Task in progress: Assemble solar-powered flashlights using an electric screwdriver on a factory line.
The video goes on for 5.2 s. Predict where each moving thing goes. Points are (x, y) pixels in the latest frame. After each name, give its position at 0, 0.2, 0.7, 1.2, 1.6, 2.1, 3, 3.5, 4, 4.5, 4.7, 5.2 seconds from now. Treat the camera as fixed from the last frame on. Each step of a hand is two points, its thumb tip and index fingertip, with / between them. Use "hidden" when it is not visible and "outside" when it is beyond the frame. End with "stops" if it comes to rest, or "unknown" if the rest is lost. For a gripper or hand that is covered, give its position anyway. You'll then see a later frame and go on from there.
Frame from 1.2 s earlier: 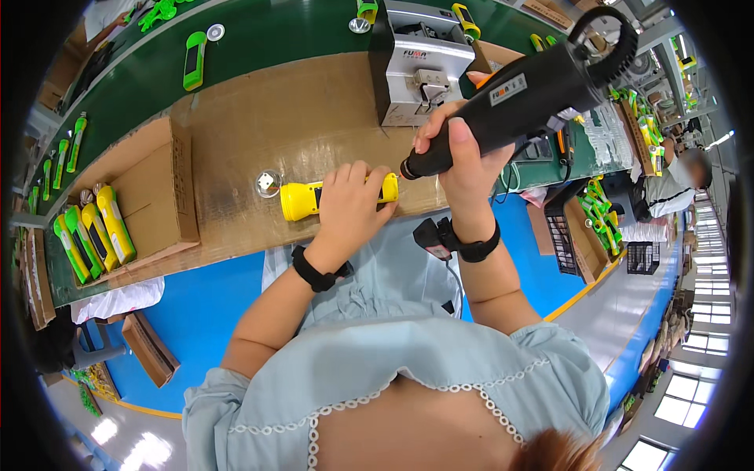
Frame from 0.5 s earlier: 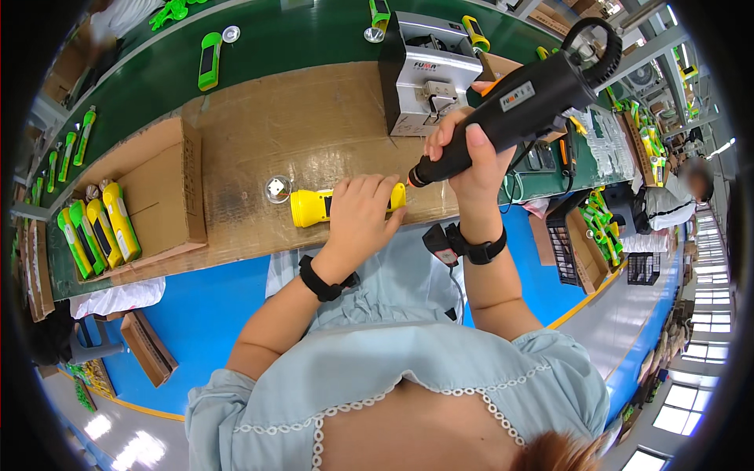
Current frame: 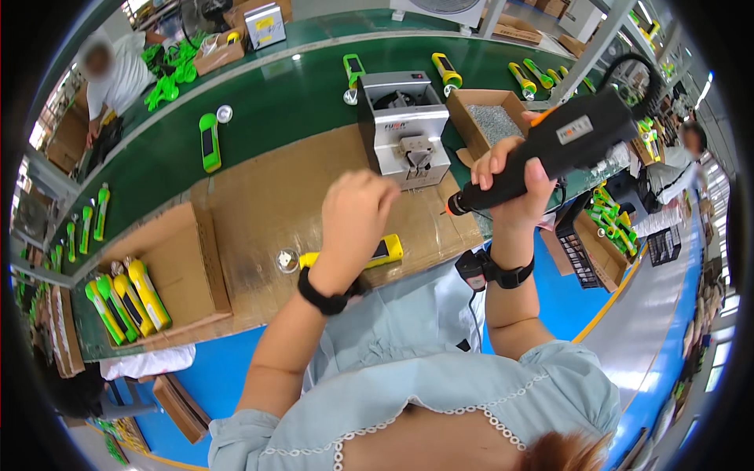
black electric screwdriver: (551, 150) (515, 118) (484, 92) (491, 150) (477, 101) (478, 140) (420, 169) (497, 118) (459, 85) (434, 181) (414, 192) (395, 185)
left hand: (394, 192)/(390, 189) (395, 103)/(389, 96) (388, 267)/(379, 239) (392, 264)/(378, 237) (392, 265)/(381, 239) (393, 264)/(382, 239) (394, 261)/(381, 235) (391, 261)/(378, 235) (337, 278)/(323, 252) (360, 259)/(343, 233) (359, 259)/(343, 234) (351, 263)/(339, 232)
right hand: (528, 165)/(520, 113) (471, 139)/(485, 97) (446, 102)/(467, 78) (445, 161)/(461, 115) (443, 97)/(465, 81) (440, 148)/(449, 110) (381, 207)/(392, 171) (439, 131)/(463, 108) (421, 102)/(435, 85) (376, 214)/(396, 146) (362, 223)/(381, 159) (349, 223)/(355, 181)

